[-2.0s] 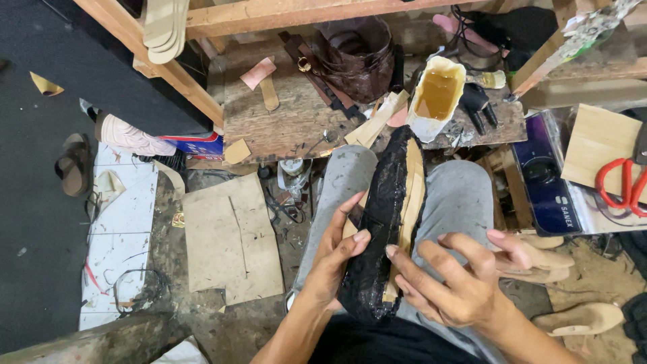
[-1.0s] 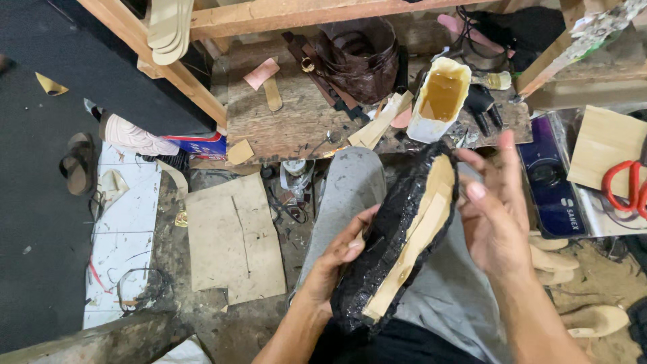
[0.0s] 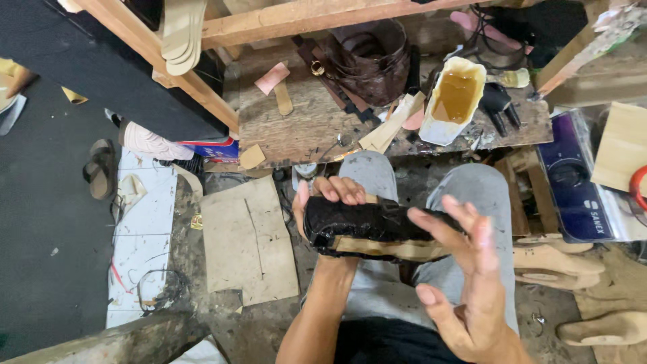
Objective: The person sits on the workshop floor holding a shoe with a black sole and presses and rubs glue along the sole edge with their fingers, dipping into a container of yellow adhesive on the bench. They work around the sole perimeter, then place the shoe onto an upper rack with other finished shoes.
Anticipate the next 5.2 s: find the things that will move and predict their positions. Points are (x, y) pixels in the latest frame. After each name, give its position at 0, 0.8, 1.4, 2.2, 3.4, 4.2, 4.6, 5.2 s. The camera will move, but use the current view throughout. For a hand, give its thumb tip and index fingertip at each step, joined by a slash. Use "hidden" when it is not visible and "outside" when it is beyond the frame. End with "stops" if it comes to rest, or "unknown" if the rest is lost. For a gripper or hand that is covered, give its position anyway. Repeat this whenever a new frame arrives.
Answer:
black shoe with tan sole strip: (382, 231) (388, 235) (385, 236) (351, 204) (343, 213) (359, 224) stops
left hand: (298, 187)/(331, 201) (306, 193)/(338, 207) (303, 191)/(334, 205) (269, 187)/(296, 179) (322, 238)/(301, 217) (344, 263)/(328, 231) stops
right hand: (425, 286)/(492, 226) (409, 297)/(471, 244) (423, 314)/(506, 266) (442, 248)/(485, 198) (414, 225)/(402, 168) (423, 178)/(410, 170) (408, 194)/(380, 180) (360, 280)/(352, 242)

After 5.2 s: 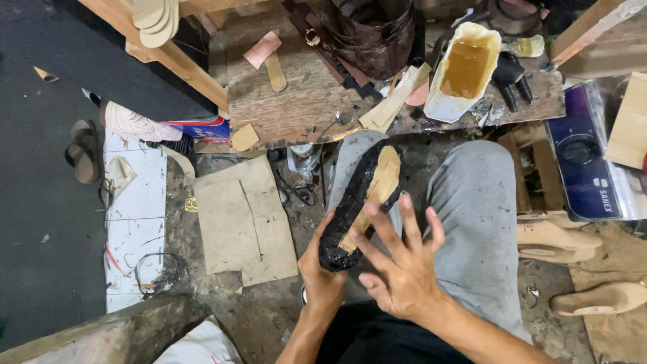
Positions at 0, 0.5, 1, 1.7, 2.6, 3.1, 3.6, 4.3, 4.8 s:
black shoe with tan sole strip: (363, 205) (358, 204) (360, 205) (359, 205) (360, 204) (361, 205) (363, 204) (363, 153) (366, 136)
left hand: (345, 246)/(331, 212) (338, 243)/(328, 212) (338, 241)/(327, 212) (342, 243)/(328, 213) (343, 244)/(329, 212) (344, 244)/(332, 212) (347, 244)/(331, 211) (348, 208)/(324, 183) (363, 198)/(338, 176)
right hand: (366, 268)/(355, 228) (394, 168)/(374, 157) (398, 162)/(385, 152) (395, 190)/(379, 179) (396, 202)/(384, 195) (381, 226)/(368, 212) (396, 186)/(385, 179) (499, 153)/(521, 128) (499, 159)/(533, 130)

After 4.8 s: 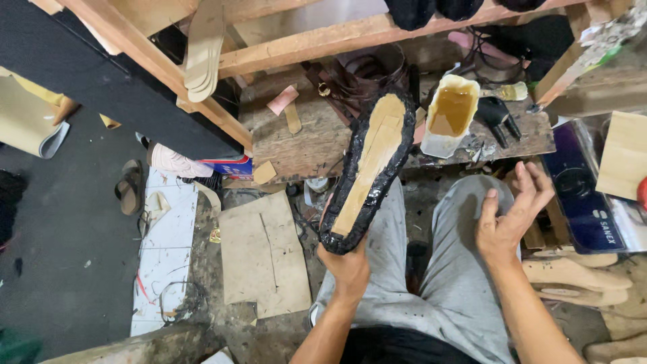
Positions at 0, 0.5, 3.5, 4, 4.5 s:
black shoe with tan sole strip: (369, 170) (354, 141) outside stops
left hand: (365, 225)/(341, 204) (355, 196)/(335, 175) (385, 204)/(375, 169) (390, 211)/(390, 193) (393, 215)/(388, 199)
right hand: (494, 190)/(522, 163) (492, 193)/(520, 165) (607, 144)/outside unknown

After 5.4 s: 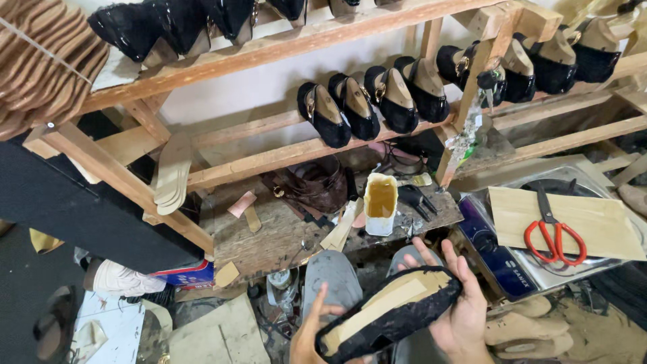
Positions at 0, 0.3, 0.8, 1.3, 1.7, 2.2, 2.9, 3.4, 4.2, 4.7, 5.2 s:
black shoe with tan sole strip and gold buckle: (388, 313) (383, 295) (311, 302) (322, 318) (354, 299) (359, 304) (358, 310) stops
left hand: (359, 351)/(318, 284) (346, 340)/(316, 280) (307, 339)/(269, 294) (315, 340)/(293, 307) (361, 337)/(341, 306) (347, 342)/(350, 323) (345, 350)/(349, 332) unknown
right hand: (465, 260)/(442, 239) (473, 256)/(453, 243) (396, 227)/(401, 193) (374, 222)/(381, 210) (409, 296)/(378, 276) (411, 339)/(368, 287) (408, 363)/(373, 317) (397, 356)/(374, 315) outside/(377, 324) outside/(377, 335) outside/(379, 345)

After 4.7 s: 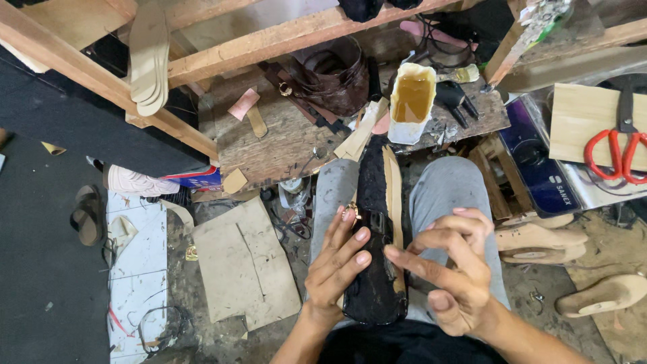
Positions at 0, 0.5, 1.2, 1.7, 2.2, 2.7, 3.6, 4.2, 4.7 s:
black shoe with tan sole strip and gold buckle: (377, 233) (376, 233) (376, 240) (376, 244) (364, 236) (359, 226) (377, 231) stops
left hand: (365, 266)/(367, 252) (362, 265)/(368, 251) (361, 273)/(367, 261) (362, 277)/(366, 264) (370, 274)/(351, 246) (365, 257)/(342, 226) (376, 269)/(366, 246) (377, 277)/(368, 252) (380, 273)/(367, 248)
right hand: (436, 304)/(398, 258) (437, 313)/(400, 268) (424, 300)/(394, 269) (420, 276)/(396, 246) (438, 234)/(402, 229) (386, 133)/(403, 117) (418, 260)/(398, 213) (427, 275)/(397, 241) (440, 283)/(406, 251)

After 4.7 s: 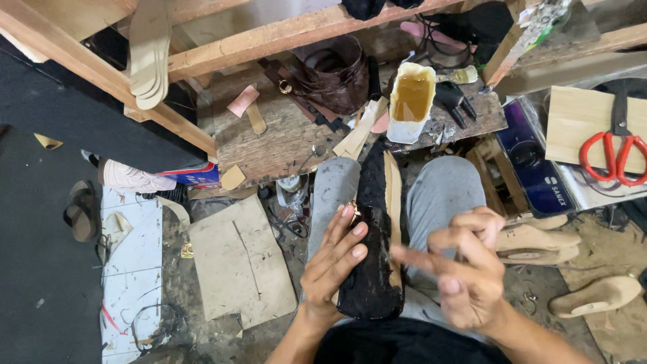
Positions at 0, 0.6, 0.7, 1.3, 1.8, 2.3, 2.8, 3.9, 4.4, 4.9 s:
black shoe with tan sole strip and gold buckle: (374, 233) (375, 231) (374, 231) (374, 232) (376, 231) (376, 235) (381, 238) (388, 259) (384, 262) (383, 262)
left hand: (377, 270)/(365, 245) (378, 266)/(366, 240) (377, 264)/(365, 238) (379, 264)/(366, 237) (381, 263)/(368, 235) (382, 264)/(368, 233) (386, 266)/(370, 229) (391, 279)/(379, 232) (393, 286)/(378, 229) (398, 293)/(381, 228)
right hand: (438, 280)/(404, 248) (437, 275)/(397, 241) (434, 291)/(394, 255) (439, 308)/(393, 272) (431, 296)/(392, 258) (427, 300)/(393, 260) (428, 301)/(390, 261) (424, 304)/(394, 265) (428, 300)/(392, 257) (426, 293)/(395, 249)

